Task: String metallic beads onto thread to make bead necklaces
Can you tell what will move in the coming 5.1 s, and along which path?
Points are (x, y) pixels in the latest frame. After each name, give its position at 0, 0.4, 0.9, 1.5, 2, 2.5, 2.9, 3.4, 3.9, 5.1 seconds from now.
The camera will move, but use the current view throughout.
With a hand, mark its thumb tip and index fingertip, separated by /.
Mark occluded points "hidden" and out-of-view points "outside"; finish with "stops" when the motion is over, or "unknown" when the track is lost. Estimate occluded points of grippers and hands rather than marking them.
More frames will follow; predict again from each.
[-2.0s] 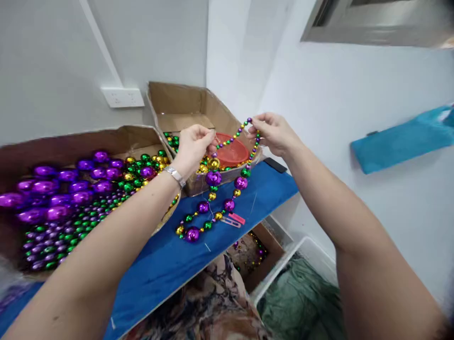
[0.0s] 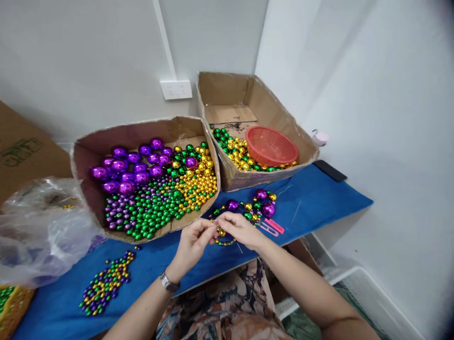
left hand: (216, 228)/(216, 231) (215, 226)/(215, 228) (214, 225)/(214, 228) (211, 224)/(211, 226) (210, 223)/(210, 223) (187, 222)/(188, 226) (189, 211)/(189, 218) (202, 229)/(201, 236) (215, 231)/(218, 234) (201, 227)/(205, 230)
right hand: (220, 220)/(218, 225) (227, 203)/(227, 211) (218, 223)/(211, 221) (215, 234)/(211, 225) (216, 229)/(210, 224) (242, 202)/(243, 208) (251, 198)/(251, 204) (238, 217)/(243, 227) (208, 217)/(203, 218) (210, 232)/(212, 234)

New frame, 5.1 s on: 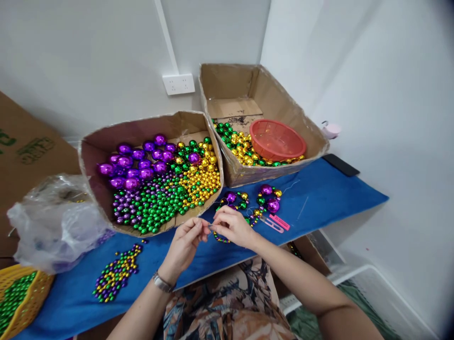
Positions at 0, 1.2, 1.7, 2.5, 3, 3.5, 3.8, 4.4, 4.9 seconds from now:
purple, green and gold bead necklace: (245, 208) (243, 208) (243, 210) (248, 203) (251, 214) (248, 211) (247, 210) (245, 207) (244, 208)
light pink thread snips: (273, 225) (273, 225) (273, 225) (273, 225) (273, 225) (273, 225) (267, 220) (246, 226) (240, 228)
left hand: (203, 222)/(207, 225) (203, 225)/(203, 227) (200, 219)/(197, 229) (230, 224)/(233, 222) (228, 242)/(227, 209) (233, 233)/(234, 222) (231, 230)/(230, 218) (234, 234)/(233, 213) (236, 237)/(238, 215)
right hand: (212, 227)/(214, 230) (233, 212)/(231, 218) (245, 206)/(249, 213) (231, 221)/(234, 232) (262, 184)/(256, 191) (263, 200)/(262, 198) (272, 227)/(267, 222) (252, 228)/(246, 228) (246, 228)/(240, 232)

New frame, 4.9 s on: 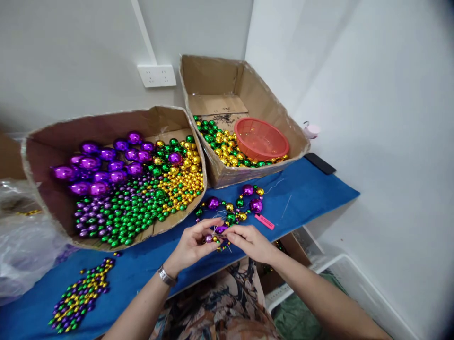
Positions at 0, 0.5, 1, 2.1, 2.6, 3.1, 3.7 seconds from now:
light pink thread snips: (224, 235) (262, 231) stops
hot pink lighter: (265, 222) (261, 218) (253, 224) hidden hidden (252, 223) hidden
left hand: (219, 245)/(221, 221) (211, 237)/(209, 209) (221, 243)/(220, 212) (223, 246)/(221, 210) (223, 246)/(221, 210) (218, 231)/(211, 199) (195, 193)/(180, 162)
right hand: (230, 235)/(224, 239) (260, 224)/(259, 217) (250, 228)/(247, 224) (221, 226)/(227, 232) (221, 227)/(225, 231) (248, 224)/(250, 223) (218, 216)/(216, 206)

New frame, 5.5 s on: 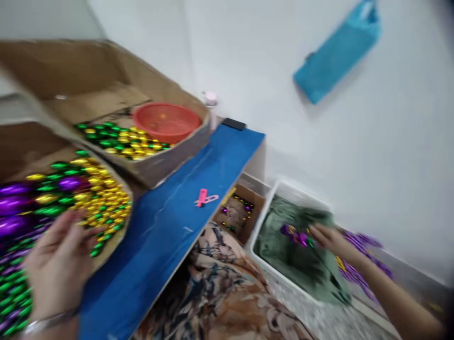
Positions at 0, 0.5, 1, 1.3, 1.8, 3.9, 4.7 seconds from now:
purple, green and gold bead necklace: (298, 236) (261, 246) stops
long white thread: (165, 206) (165, 206) (165, 206) (161, 240) (161, 250) (113, 311) (146, 262)
left hand: (78, 228)/(69, 216) (58, 307)/(67, 281) outside/(75, 328) (97, 339)/(108, 312) (107, 304)/(101, 290) (151, 275)/(150, 258) (127, 300)/(135, 290)
right hand: (304, 229)/(312, 240) (252, 261)/(262, 264) (183, 213)/(181, 215) (107, 287)/(116, 297) (115, 258)/(118, 251) (129, 280)/(134, 273) (154, 232)/(157, 230)

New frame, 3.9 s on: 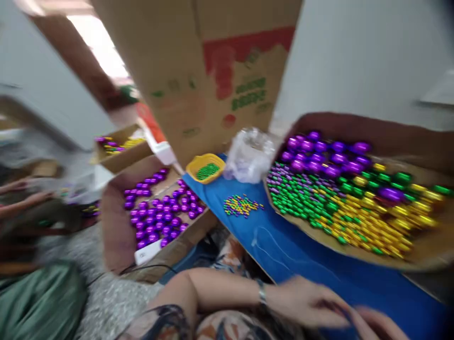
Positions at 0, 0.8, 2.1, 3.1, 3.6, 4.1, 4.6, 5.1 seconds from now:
long white thread: (273, 244) (307, 266) (315, 263) (316, 264) (317, 264) (315, 268) (337, 275) (324, 259)
long beading needle: hidden (308, 272) (307, 295) (305, 295) (306, 296) (305, 297) (287, 281) (268, 248)
left hand: (343, 328)/(354, 318) (302, 279)/(299, 276) (322, 293)/(312, 291) (321, 293)/(310, 291) (321, 294)/(311, 292) (321, 293)/(312, 291) (298, 273)/(293, 272) (288, 251)/(280, 247)
right hand: (331, 293)/(328, 289) (356, 293)/(351, 289) (333, 274)/(327, 274) (331, 274)/(325, 275) (332, 275)/(326, 275) (323, 277)/(316, 275) (438, 317)/(428, 297) (290, 256)/(283, 250)

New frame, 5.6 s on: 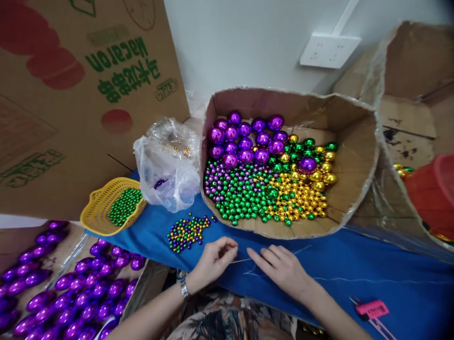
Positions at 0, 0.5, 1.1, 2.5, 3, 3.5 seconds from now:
long white thread: (273, 265) (261, 286) stops
long beading needle: (240, 261) (238, 252) (238, 252) hidden hidden hidden
translucent plastic bag of purple beads: (167, 177) (167, 177) (169, 179) (140, 156) (104, 150) (131, 222)
left hand: (236, 251)/(237, 247) (210, 241)/(214, 230) (157, 177)/(152, 171) unknown
right hand: (265, 259)/(250, 252) (266, 262)/(255, 255) (252, 258)/(248, 251) (96, 96)/(113, 96) unknown

